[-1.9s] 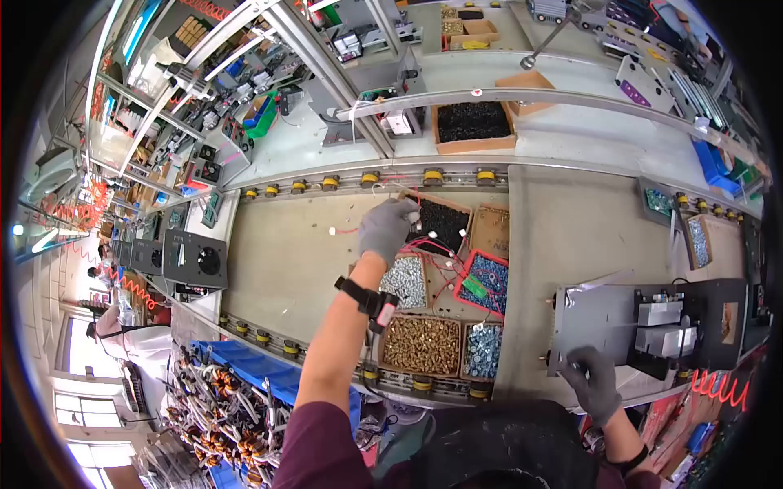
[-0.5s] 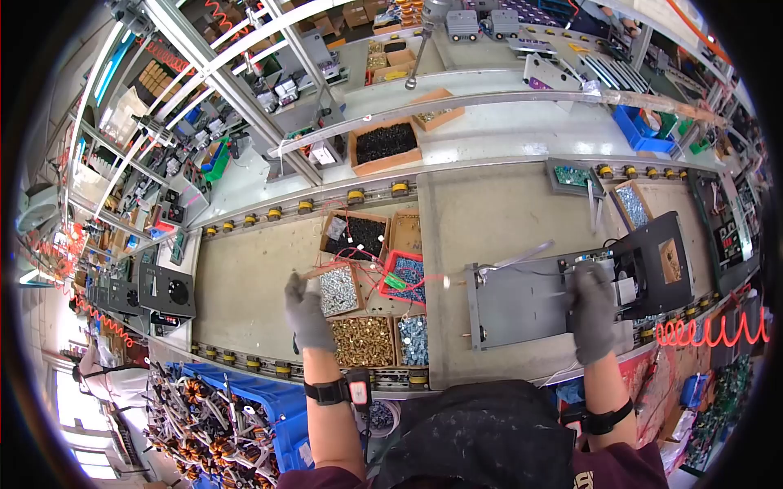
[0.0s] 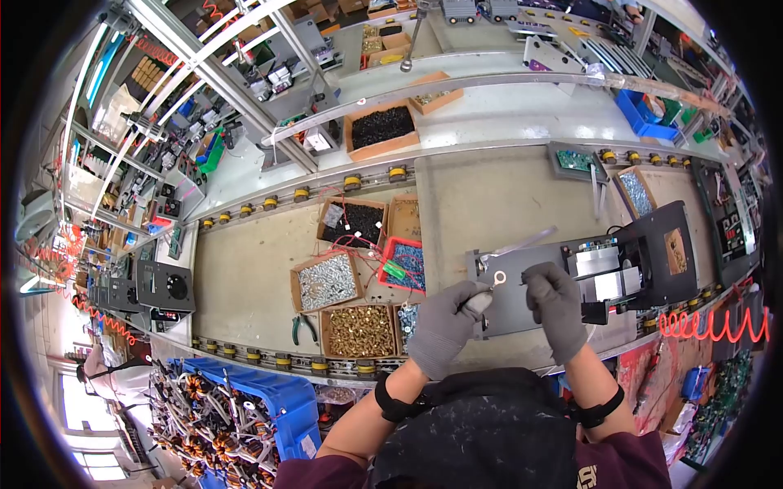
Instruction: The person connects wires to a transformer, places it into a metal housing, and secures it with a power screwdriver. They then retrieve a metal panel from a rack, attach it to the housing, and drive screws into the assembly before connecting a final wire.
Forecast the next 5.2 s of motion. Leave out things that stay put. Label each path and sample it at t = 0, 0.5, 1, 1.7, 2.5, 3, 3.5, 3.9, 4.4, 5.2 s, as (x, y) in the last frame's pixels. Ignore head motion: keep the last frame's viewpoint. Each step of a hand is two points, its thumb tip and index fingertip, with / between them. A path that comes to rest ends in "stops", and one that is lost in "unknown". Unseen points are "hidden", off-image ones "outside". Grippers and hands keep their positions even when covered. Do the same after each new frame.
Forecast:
copper-wound transformer with white leads: hidden hidden hidden (222, 444) (139, 373) (327, 187) (434, 212) (469, 239) (434, 290) (419, 299)
thin black wire with ring terminal: (492, 286) (506, 305) (430, 325) (368, 278) (369, 287) (414, 291) (444, 294) (462, 295) hidden hidden
left hand: (486, 297)/(485, 291) (501, 310)/(497, 316) (406, 351)/(405, 337) (222, 449)/(217, 447) (134, 376)/(134, 363) (320, 187)/(306, 172) (433, 210)/(413, 183) (471, 239)/(461, 202) (435, 293)/(418, 253) (428, 297)/(407, 258)
right hand: (534, 275)/(526, 278) (515, 294)/(506, 281) (460, 313)/(449, 304) (373, 273)/(372, 265) (387, 283)/(381, 274) (478, 270)/(461, 270) (501, 314)/(503, 300) (497, 339)/(495, 327) (491, 370)/(487, 359) (481, 351)/(481, 356)

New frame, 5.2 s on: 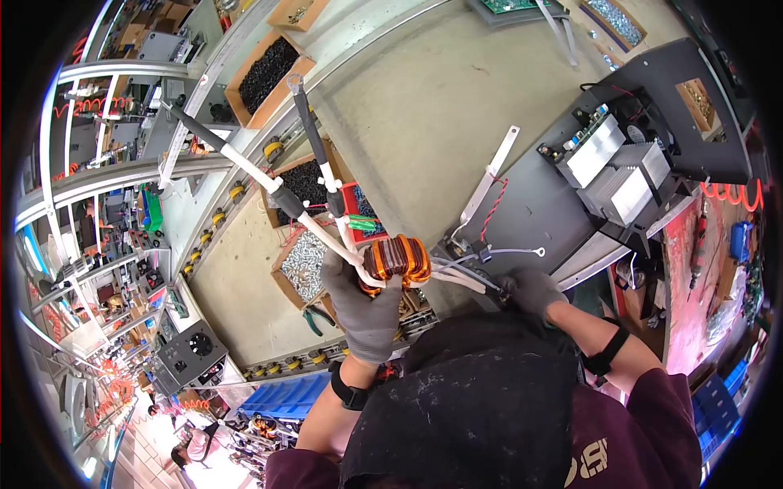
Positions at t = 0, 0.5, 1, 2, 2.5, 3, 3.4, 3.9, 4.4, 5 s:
copper-wound transformer with white leads: (395, 263) (405, 257) (510, 228) (575, 228) (583, 229) (586, 225) (582, 219) (544, 185) (528, 184) (528, 184)
dark gray metal housing with circuit board: (587, 177) (587, 177) (587, 177) (587, 177) (587, 177) (587, 177) (626, 160) (569, 131) (574, 140) (574, 140)
left hand: (397, 275)/(341, 242) (403, 272)/(351, 233) (491, 242)/(481, 169) (558, 257)/(565, 229) (578, 218)/(586, 213) (583, 215)/(588, 210) (572, 211)/(581, 204) (533, 193)/(536, 168) (320, 261)/(314, 253) (295, 276)/(296, 272)
right hand: (501, 280)/(504, 280) (507, 281)/(507, 284) (621, 277)/(612, 202) (562, 249)/(563, 237) (596, 284)/(586, 283) (632, 272)/(627, 258) (675, 148)/(675, 128) outside (720, 92)/(712, 78) (725, 262)/(726, 254)

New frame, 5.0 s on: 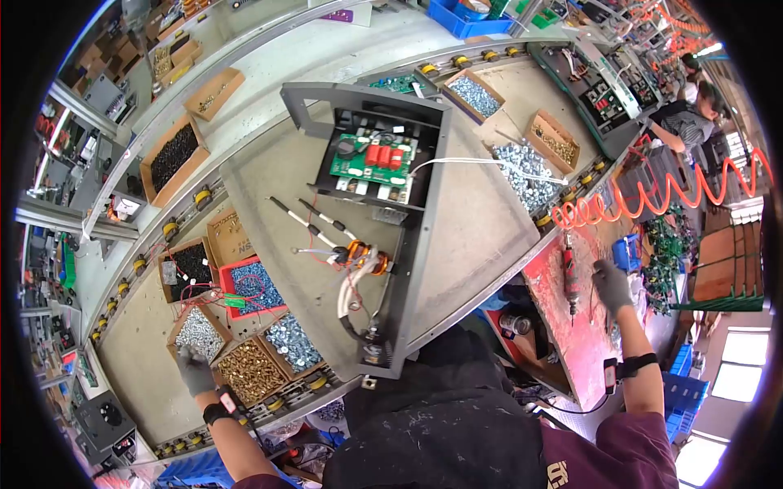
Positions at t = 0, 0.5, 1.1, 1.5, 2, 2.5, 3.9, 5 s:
copper-wound transformer with white leads: (368, 259) (368, 259) (368, 259) (368, 259) (368, 259) (368, 259) (376, 262) (384, 269)
red and black power screwdriver: (570, 275) (564, 273) (460, 350) (433, 364) (507, 316) (469, 329) (473, 307) (470, 296)
small silver screw: hidden hidden (362, 311) (369, 308) (378, 311) (386, 314) (414, 286) hidden
left hand: (186, 348)/(187, 344) (250, 358)/(249, 338) (337, 329)/(358, 325) (347, 312)/(367, 301) (329, 271)/(353, 281) (384, 260)/(393, 277) (367, 267)/(378, 240) (377, 279)/(381, 253)
right hand: (598, 276)/(597, 269) (566, 271)/(560, 264) (482, 383)/(480, 354) (451, 396)/(440, 370) (507, 360)/(504, 321) (482, 376)/(471, 328) (477, 338)/(479, 307) (470, 314)/(478, 286)

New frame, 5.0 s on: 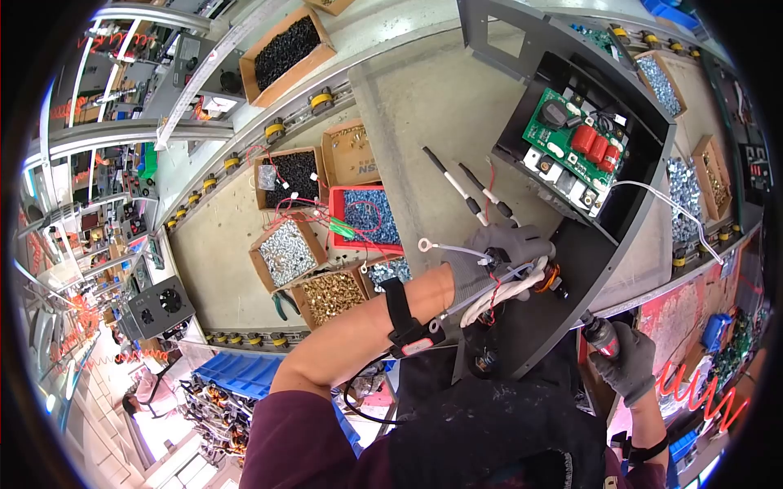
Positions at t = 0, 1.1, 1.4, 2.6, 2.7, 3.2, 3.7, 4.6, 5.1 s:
copper-wound transformer with white leads: (540, 274) (528, 256) stops
dark gray metal housing with circuit board: (577, 214) (577, 214) (577, 214) (577, 214) (577, 214) (561, 207) (564, 209) (584, 225) (580, 200)
red and black power screwdriver: (601, 336) (623, 361) (526, 385) (545, 379) (551, 374) (551, 323) (555, 311) (658, 320) hidden
small silver screw: hidden hidden hidden (629, 359) (597, 326) (576, 288) (569, 285) hidden hidden
left hand: (528, 284)/(545, 256) (434, 271)/(432, 261) (433, 369)/(459, 368) (638, 361)/(631, 327) (634, 349)/(626, 308) (523, 289)/(549, 257) (521, 288)/(553, 258) (441, 326)/(431, 317) (486, 333)/(501, 293)
right hand: (591, 355)/(612, 330) (606, 412)/(616, 366) (506, 471)/(533, 405) (600, 429)/(610, 377) (603, 424)/(615, 370) (597, 368)/(601, 329) (599, 343)/(606, 318) (654, 331)/(668, 326) (718, 220)/(737, 160)

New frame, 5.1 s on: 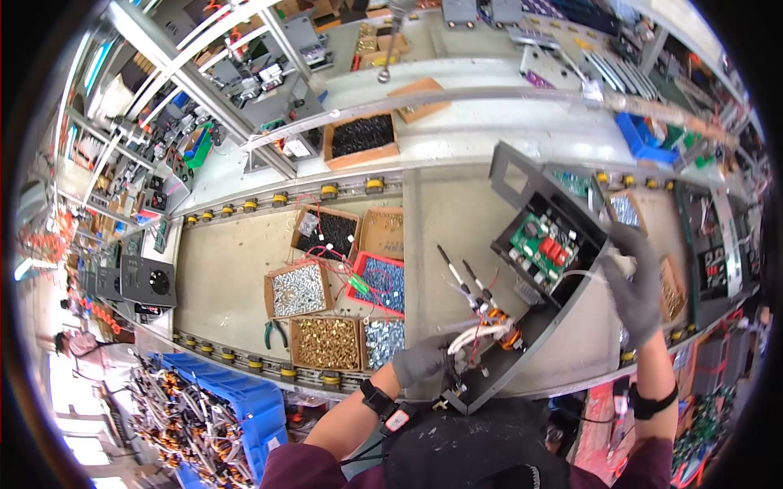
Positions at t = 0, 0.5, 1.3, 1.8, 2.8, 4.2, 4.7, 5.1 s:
copper-wound transformer with white leads: (503, 330) (503, 330) (503, 330) (503, 330) (503, 330) (503, 330) (444, 299) (458, 338)
dark gray metal housing with circuit board: (541, 287) (544, 284) (544, 284) (544, 284) (544, 284) (531, 275) (503, 270) (510, 336)
silver pneumatic wrench with long socket shaft: (400, 6) outside (648, 267) (583, 295) (584, 293) outside hidden hidden
left hand: (468, 359)/(480, 338) (460, 357)/(470, 337) (453, 358)/(464, 373) (442, 345)/(454, 367) (437, 339)/(447, 360) (443, 346)/(447, 356) (412, 350)/(411, 340) (418, 376)/(426, 363)
right hand: (607, 262)/(613, 230) outside (669, 221)/(651, 205) (593, 257)/(587, 258) (589, 254)/(582, 256) (513, 154)/(521, 147) (634, 276)/(635, 264) (585, 408)/(593, 398)

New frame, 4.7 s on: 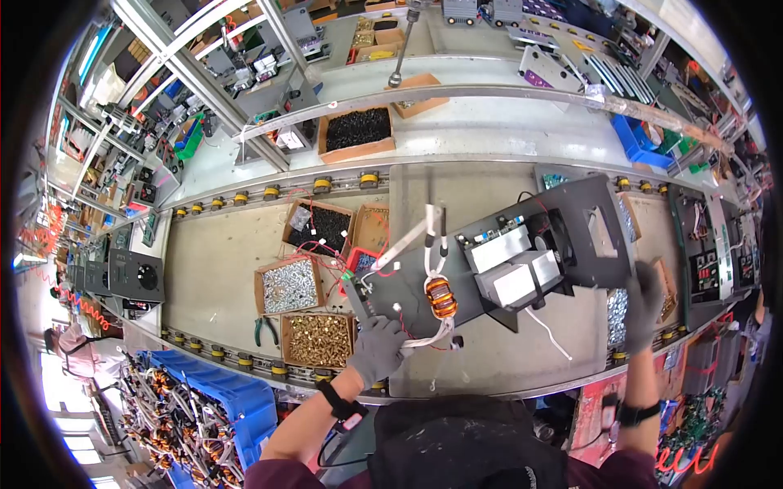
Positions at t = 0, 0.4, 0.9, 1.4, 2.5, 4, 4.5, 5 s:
copper-wound transformer with white leads: (440, 297) (453, 336) (475, 294) stops
dark gray metal housing with circuit board: (502, 269) (506, 334) (522, 293) stops
left hand: (408, 349)/(407, 339) (413, 375)/(421, 361) (418, 374)/(411, 340) (322, 355)/(323, 356) (301, 346)/(300, 335) (366, 361)/(369, 360) (354, 346)/(359, 345) (371, 340)/(366, 338)
right hand: (632, 278)/(633, 265) (579, 406)/(586, 396) (577, 381)/(581, 375) (539, 397)/(540, 391) (599, 416)/(609, 399) unknown

